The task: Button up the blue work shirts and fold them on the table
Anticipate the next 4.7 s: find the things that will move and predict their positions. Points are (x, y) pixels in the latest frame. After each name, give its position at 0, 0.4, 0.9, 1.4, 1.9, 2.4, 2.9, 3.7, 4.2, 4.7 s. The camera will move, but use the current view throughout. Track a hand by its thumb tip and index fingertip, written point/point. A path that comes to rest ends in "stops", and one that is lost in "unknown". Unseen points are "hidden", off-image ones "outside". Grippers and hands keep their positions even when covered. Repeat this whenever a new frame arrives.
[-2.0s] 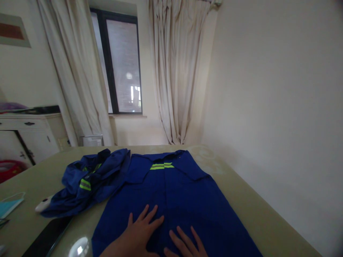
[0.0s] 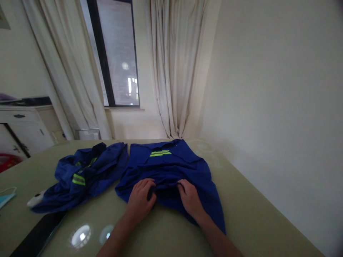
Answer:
left hand: (152, 192)/(157, 188) (164, 201)/(167, 200) (162, 199)/(164, 201) (159, 202)/(167, 206) (165, 202)/(170, 199) (167, 203)/(168, 204) (166, 198)/(168, 194) (167, 199)/(169, 200) (166, 198)/(169, 198) (164, 198)/(169, 196)
right hand: (179, 184)/(173, 185) (171, 204)/(165, 195) (164, 204)/(165, 198) (170, 202)/(167, 203) (171, 199)/(171, 197) (172, 199)/(172, 199) (170, 193)/(169, 194) stops

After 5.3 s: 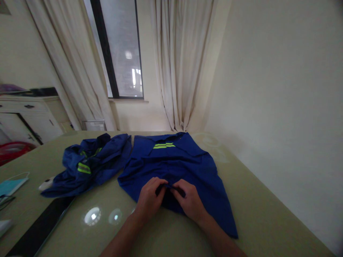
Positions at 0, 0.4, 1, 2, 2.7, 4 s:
blue work shirt with reflective stripes: (172, 172) (172, 172) (172, 173) (172, 182) (172, 185) (171, 187)
left hand: (163, 185)/(168, 184) (165, 187)/(169, 188) (167, 189)/(171, 193) (182, 204)/(183, 214) (171, 192)/(172, 186) (170, 187)/(170, 187)
right hand: (173, 189)/(171, 190) (175, 190)/(172, 189) (176, 191)/(172, 190) (189, 176)/(188, 168) (176, 182)/(176, 185) (175, 190)/(171, 188)

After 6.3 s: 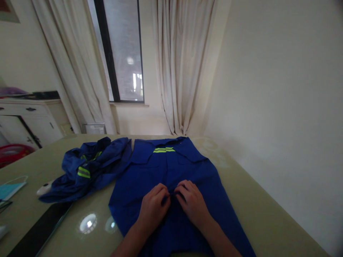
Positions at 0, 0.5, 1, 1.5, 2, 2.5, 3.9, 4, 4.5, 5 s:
left hand: (166, 195)/(169, 198) (166, 197)/(169, 195) (167, 195)/(172, 195) (166, 197)/(172, 198) (167, 196)/(168, 197) (168, 208)/(171, 211) (171, 189)/(176, 188) (171, 190)/(176, 188) (170, 191)/(179, 184) (173, 188)/(178, 189)
right hand: (178, 194)/(175, 194) (178, 196)/(173, 193) (177, 196)/(173, 194) (180, 196)/(172, 196) (174, 193)/(175, 196) (192, 183)/(185, 176) (179, 193)/(173, 183) (183, 192)/(174, 184) (182, 190)/(178, 192) (181, 191)/(176, 189)

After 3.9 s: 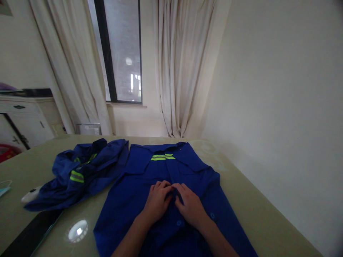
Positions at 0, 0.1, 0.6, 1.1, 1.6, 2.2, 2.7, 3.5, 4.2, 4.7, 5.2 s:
blue work shirt with reflective stripes: (169, 199) (170, 200) (170, 201) (170, 201) (170, 201) (171, 201) (172, 201) (169, 207) stops
left hand: (169, 194)/(175, 192) (169, 194)/(175, 193) (169, 196)/(178, 189) (172, 193)/(177, 194) (175, 190)/(177, 189) (174, 197)/(179, 188) (173, 197)/(175, 199) (165, 189)/(168, 192) (168, 184)/(170, 188) (170, 183)/(172, 186) (170, 191)/(173, 181)
right hand: (178, 198)/(171, 187) (182, 197)/(172, 188) (180, 195)/(176, 197) (180, 196)/(175, 193) (180, 194)/(176, 193) (181, 193)/(178, 195) (185, 191)/(186, 192) (176, 191)/(171, 190) (172, 189)/(168, 192) (174, 187)/(171, 189) (186, 175)/(185, 180)

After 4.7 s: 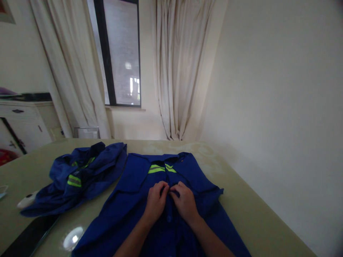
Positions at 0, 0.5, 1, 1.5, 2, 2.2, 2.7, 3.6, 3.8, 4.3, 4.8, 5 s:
blue work shirt with reflective stripes: (167, 208) (166, 209) (164, 215) (163, 216) (164, 215) (162, 210) stops
left hand: (167, 186)/(170, 189) (167, 194)/(171, 183) (166, 206)/(164, 212) (160, 190)/(165, 187) (166, 180)/(164, 177) (166, 176)/(164, 173) (161, 175)/(161, 175) (162, 174)/(162, 175) (162, 172)/(163, 173) (164, 174)/(163, 175) (161, 177)/(165, 175) (163, 180)/(167, 173)
right hand: (172, 190)/(168, 192) (183, 177)/(182, 183) (171, 187)/(170, 201) (168, 197)/(166, 190) (174, 181)/(173, 183) (176, 172)/(175, 172) (170, 176)/(166, 175) (166, 179)/(164, 177) (165, 178)/(163, 176) (165, 176)/(163, 177) (167, 176)/(164, 176) (167, 174)/(167, 177)

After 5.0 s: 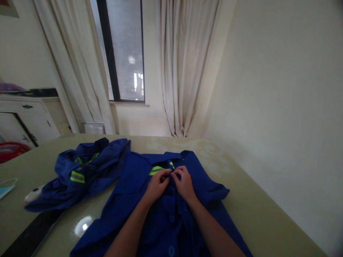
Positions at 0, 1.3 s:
left hand: (167, 179)/(171, 171) (168, 186)/(168, 189)
right hand: (172, 172)/(172, 175) (182, 168)/(181, 169)

